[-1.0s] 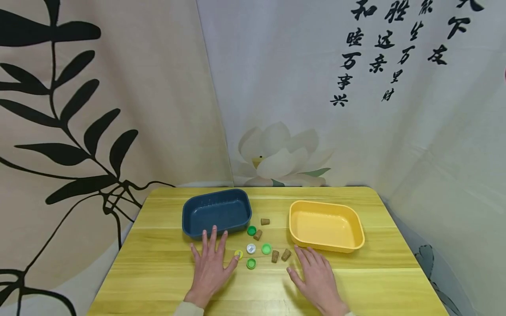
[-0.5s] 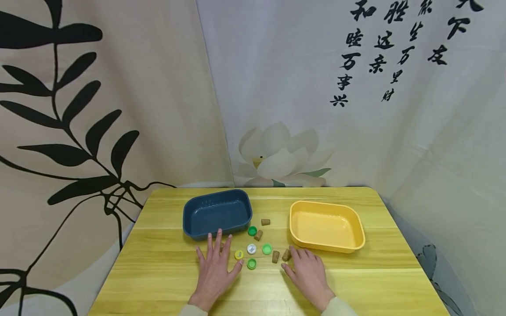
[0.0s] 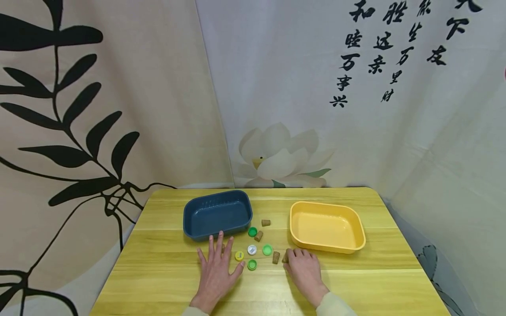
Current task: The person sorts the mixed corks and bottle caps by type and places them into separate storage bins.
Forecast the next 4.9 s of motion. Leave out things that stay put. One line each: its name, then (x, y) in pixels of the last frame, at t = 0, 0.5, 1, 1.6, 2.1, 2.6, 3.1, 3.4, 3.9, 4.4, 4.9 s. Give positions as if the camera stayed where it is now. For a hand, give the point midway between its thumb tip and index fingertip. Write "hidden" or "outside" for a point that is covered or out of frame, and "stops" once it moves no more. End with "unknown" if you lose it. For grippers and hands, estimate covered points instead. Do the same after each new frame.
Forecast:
brown cork: (286, 257) (291, 261) (313, 254) (327, 234) (320, 223) (306, 230) stops
left hand: (234, 250) (245, 250) (275, 248) (294, 249) unknown
right hand: (282, 262) (287, 263) (308, 258) (321, 238) (315, 230) (317, 225) (348, 224) (348, 227) (342, 230) stops

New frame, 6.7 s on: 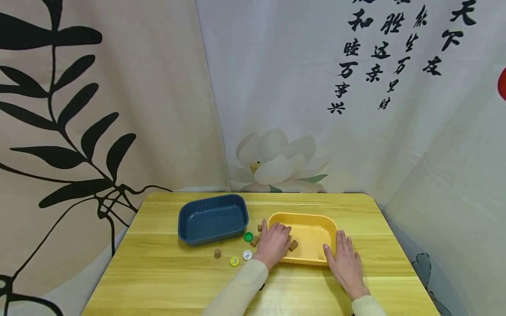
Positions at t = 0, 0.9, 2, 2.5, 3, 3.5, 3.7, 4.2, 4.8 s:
brown cork: (217, 254) (217, 254) (217, 254) (217, 254) (216, 257) (223, 256) (229, 253) (255, 246) (284, 238)
left hand: (286, 234) (259, 242) (220, 254) (215, 254) (212, 258) (221, 257) (226, 255) (251, 247) (278, 238)

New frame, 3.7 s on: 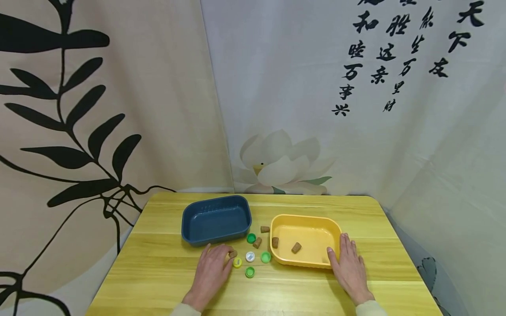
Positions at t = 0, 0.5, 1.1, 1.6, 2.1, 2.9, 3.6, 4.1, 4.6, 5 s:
brown cork: (232, 254) (259, 248) (287, 240) (289, 247) (292, 257) stops
yellow plastic bin: (307, 241) (307, 241) (307, 241) (307, 241) (310, 241) (321, 243) stops
left hand: (229, 256) (254, 248) (282, 240) (287, 240) (272, 239) (208, 232) (186, 227) (186, 228) (184, 233) (185, 232)

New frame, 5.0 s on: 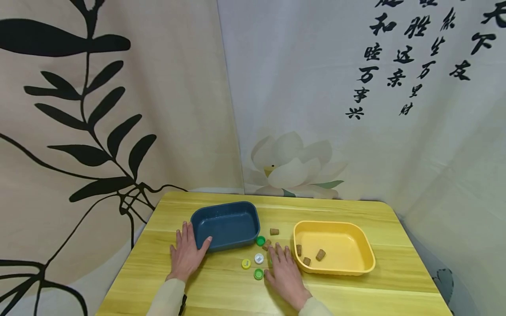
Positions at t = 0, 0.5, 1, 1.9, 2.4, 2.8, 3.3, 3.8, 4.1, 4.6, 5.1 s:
light green bottle cap: (273, 260) (272, 261) (270, 267) (248, 239) (242, 230) (242, 234) (241, 240) stops
right hand: (263, 257) (267, 260) (265, 265) (242, 238) (236, 230) (236, 230) (255, 237) (256, 263) (253, 272) stops

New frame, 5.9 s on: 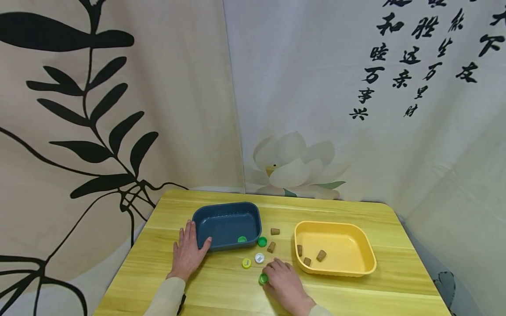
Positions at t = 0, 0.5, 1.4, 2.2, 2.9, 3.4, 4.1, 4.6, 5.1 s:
green bottle cap: (263, 279) (266, 267) (256, 237) (245, 227) (247, 231) (251, 228) stops
right hand: (261, 278) (261, 266) (251, 238) (241, 227) (240, 227) (252, 238) (267, 252) (264, 245) (265, 245)

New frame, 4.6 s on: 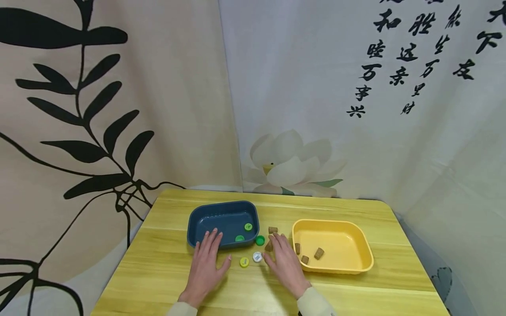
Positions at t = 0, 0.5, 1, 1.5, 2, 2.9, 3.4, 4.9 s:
brown cork: (269, 246) (267, 247) (267, 247) (283, 248) (310, 242) (307, 247) stops
right hand: (262, 244) (263, 244) (262, 246) (279, 247) (304, 242) (309, 238) (344, 237) unknown

